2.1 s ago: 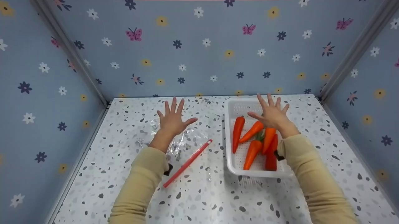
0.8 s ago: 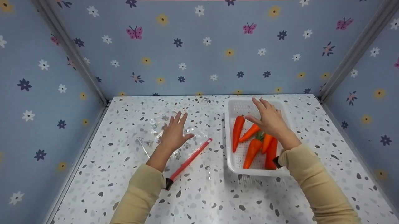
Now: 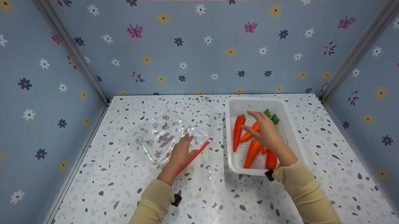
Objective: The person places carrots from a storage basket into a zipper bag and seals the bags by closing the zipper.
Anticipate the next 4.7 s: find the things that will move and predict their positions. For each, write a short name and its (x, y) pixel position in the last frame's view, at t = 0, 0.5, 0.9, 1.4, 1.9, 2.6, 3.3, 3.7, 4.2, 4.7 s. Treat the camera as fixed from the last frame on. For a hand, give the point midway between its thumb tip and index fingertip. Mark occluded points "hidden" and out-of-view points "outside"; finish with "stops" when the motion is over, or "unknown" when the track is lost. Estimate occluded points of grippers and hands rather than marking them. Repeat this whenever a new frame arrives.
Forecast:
clear zipper bag with red zip strip: (173, 146) (173, 146) (172, 146) (172, 145) (173, 147) (180, 152) (190, 152) (197, 155) (202, 156) (203, 157)
left hand: (190, 140) (189, 149) (186, 153) (185, 158) (185, 148) (198, 142) (209, 143) (202, 144) (196, 141) (198, 141)
right hand: (240, 118) (232, 127) (227, 134) (225, 140) (223, 142) (215, 142) (214, 142) (221, 144) (228, 145) (229, 144)

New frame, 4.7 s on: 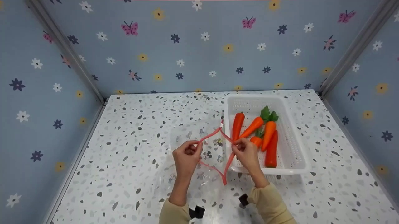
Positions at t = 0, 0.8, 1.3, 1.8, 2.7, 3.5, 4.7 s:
right hand: (228, 142) (224, 137) (235, 120) (237, 110) (239, 115) (232, 122) (233, 116)

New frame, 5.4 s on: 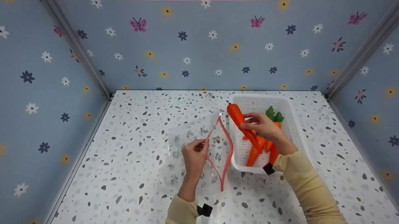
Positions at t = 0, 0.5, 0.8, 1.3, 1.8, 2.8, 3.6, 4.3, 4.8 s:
long red-orange carrot without leaves: (244, 126) (244, 142) (241, 149) (239, 154) (225, 149) (186, 164) stops
right hand: (236, 118) (237, 136) (234, 144) (228, 147) (225, 138) (247, 114) (256, 125) (256, 132) (250, 131)

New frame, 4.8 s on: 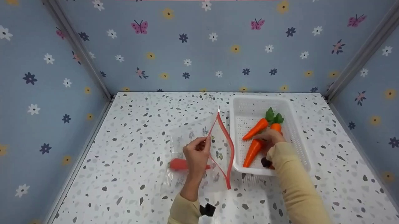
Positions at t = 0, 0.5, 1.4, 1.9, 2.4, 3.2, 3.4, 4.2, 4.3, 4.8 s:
orange carrot with thin green stalks: (253, 151) (251, 149) (254, 137) (251, 135) (246, 141) (231, 163) (230, 165) (213, 162) stops
right hand: (250, 132) (250, 134) (257, 121) (253, 116) (245, 121) (221, 141) (217, 144) (210, 135) (211, 134) (226, 120)

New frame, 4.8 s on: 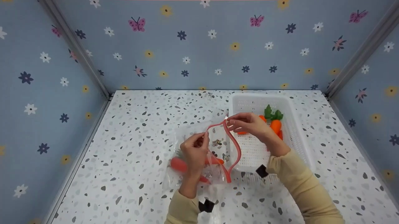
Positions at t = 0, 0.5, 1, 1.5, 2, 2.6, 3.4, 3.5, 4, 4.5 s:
orange carrot with broad green leaves: (259, 121) (259, 121) (259, 121) (259, 121) (253, 126) (253, 128) (256, 126) (256, 125) (256, 115) (253, 117)
right hand: (225, 118) (240, 106) (251, 106) (258, 113) (253, 119) (249, 123) (252, 121) (251, 119) (253, 112) (248, 112)

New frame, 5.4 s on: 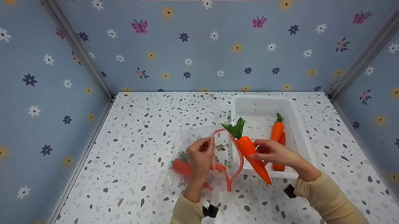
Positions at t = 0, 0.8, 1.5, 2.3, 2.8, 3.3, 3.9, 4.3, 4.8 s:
orange carrot with broad green leaves: (251, 156) (239, 162) (223, 159) (217, 160) stops
right hand: (245, 152) (232, 159) (213, 152) (210, 148) (223, 137) (242, 113) (263, 109) (272, 114) (277, 118)

